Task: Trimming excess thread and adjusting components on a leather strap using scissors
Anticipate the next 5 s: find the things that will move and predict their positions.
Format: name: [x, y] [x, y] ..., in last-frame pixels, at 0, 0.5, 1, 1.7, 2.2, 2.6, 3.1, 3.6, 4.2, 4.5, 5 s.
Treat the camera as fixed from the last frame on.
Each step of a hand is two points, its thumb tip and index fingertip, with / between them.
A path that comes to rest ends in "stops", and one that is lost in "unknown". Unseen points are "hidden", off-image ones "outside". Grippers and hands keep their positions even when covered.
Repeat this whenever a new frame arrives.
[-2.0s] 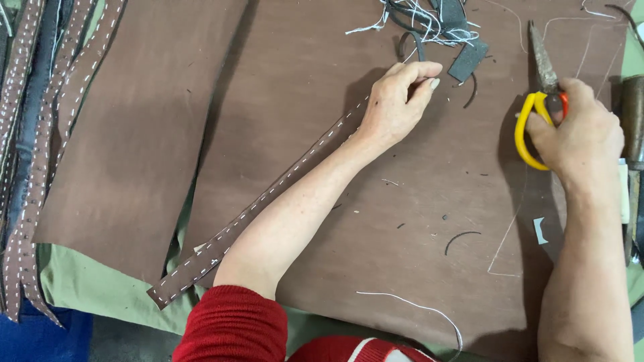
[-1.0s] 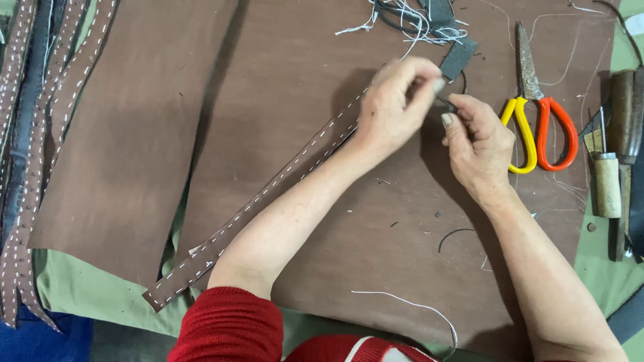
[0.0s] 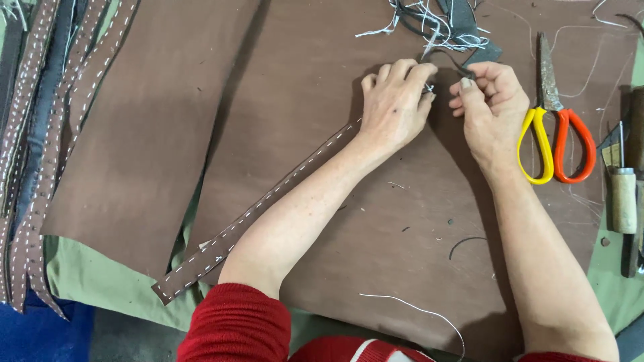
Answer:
brown leather strap with white stitching: [292, 181] [293, 182] [290, 181] [290, 180] [290, 178] [290, 179] [275, 190] stops
thin dark leather strip: [448, 56] [439, 63] [441, 59] [430, 60] [430, 58] [430, 60] [455, 52] [450, 56] [438, 73] [442, 78] [436, 52]
left hand: [426, 97]/[432, 75] [432, 105]/[432, 83] [432, 101]/[435, 63] [435, 98]/[429, 77] [436, 95]/[425, 88] [432, 95]/[428, 87] [442, 96]/[434, 81] [434, 97]/[443, 29] [433, 83]/[437, 61] [435, 78]/[438, 63] [437, 66]/[431, 66]
right hand: [466, 79]/[469, 70] [453, 88]/[453, 74] [450, 88]/[449, 77] [450, 84]/[446, 78] [449, 83]/[445, 77] [448, 84]/[446, 78] [461, 75]/[464, 71] [455, 82]/[456, 76] [451, 84]/[452, 74] [448, 86]/[450, 76] [444, 90]/[446, 80]

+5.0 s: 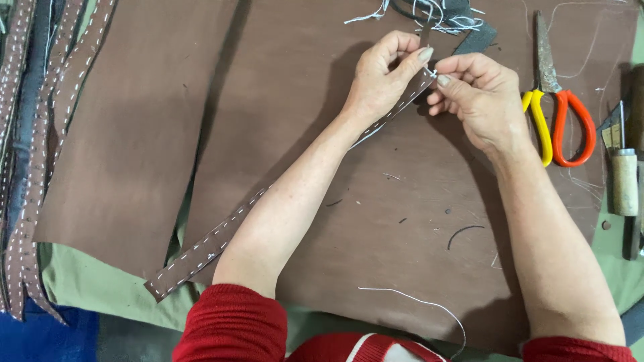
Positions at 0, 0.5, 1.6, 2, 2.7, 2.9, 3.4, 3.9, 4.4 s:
brown leather strap with white stitching: [264, 192] [269, 190] [269, 189] [267, 190] [282, 176] [285, 175] [287, 173] [278, 180] [286, 176]
thin dark leather strip: [426, 38] [435, 61] [436, 62] [434, 65] [431, 66] [431, 67] [437, 61] [438, 57] [432, 73]
left hand: [427, 53]/[422, 54] [426, 68]/[425, 69] [426, 71]/[426, 71] [425, 70]/[424, 68] [420, 66]/[425, 54] [420, 66]/[425, 54] [423, 63]/[429, 54] [415, 64]/[419, 50] [414, 75]/[411, 75]
right hand: [436, 78]/[438, 68] outside outside outside [439, 80]/[437, 75] [436, 76]/[443, 61] [442, 75]/[445, 71] [449, 71]/[450, 70] [434, 88]/[437, 91]

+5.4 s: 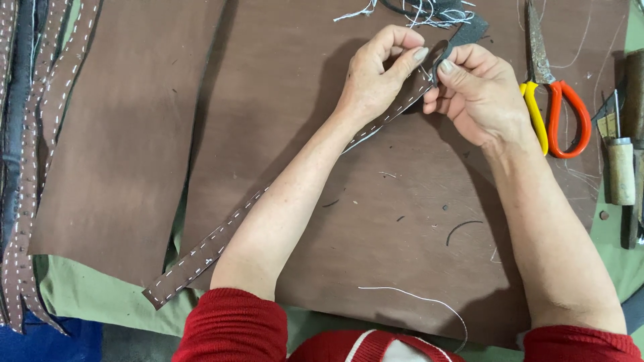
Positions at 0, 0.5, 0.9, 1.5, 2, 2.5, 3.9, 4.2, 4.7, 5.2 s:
brown leather strap with white stitching: [265, 191] [263, 191] [266, 191] [285, 174] [285, 173] [285, 175] [275, 192] [275, 192] [275, 192] [282, 177]
thin dark leather strip: [440, 52] [436, 48] [439, 48] [439, 51] [440, 56] [437, 57] [449, 64] [458, 55] [477, 77] [477, 77]
left hand: [421, 53]/[421, 50] [416, 49]/[413, 45] [422, 54]/[422, 41] [447, 84]/[432, 45] [427, 83]/[438, 56] [430, 78]/[433, 65] [438, 78]/[434, 76] [429, 77]/[429, 72] [412, 162]/[414, 148] [255, 217]/[242, 206]
right hand: [438, 66]/[440, 64] [433, 68]/[439, 66] [433, 68]/[439, 66] [430, 70]/[441, 67] [436, 65]/[444, 66] [443, 55]/[442, 64] [482, 40]/[475, 58] [472, 45]/[469, 47] [454, 70]/[456, 66] [455, 83]/[457, 82]

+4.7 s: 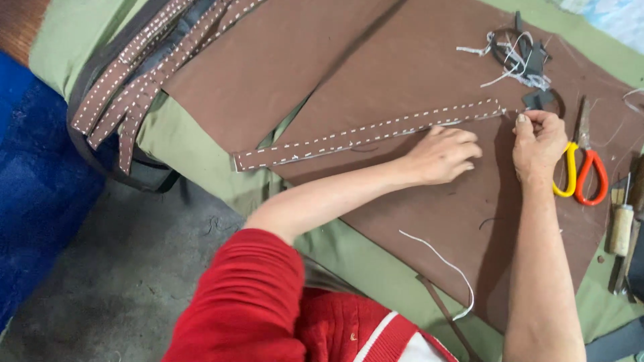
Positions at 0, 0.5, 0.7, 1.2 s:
brown leather strap with white stitching: [370, 134] [373, 130] [381, 121] [362, 118]
left hand: [469, 166]/[476, 155] [339, 149]/[338, 133] [343, 141]/[346, 129] [439, 179]/[427, 135]
right hand: [523, 116]/[525, 115] [520, 126]/[523, 125] [520, 127]/[523, 125] [521, 131]/[522, 131]

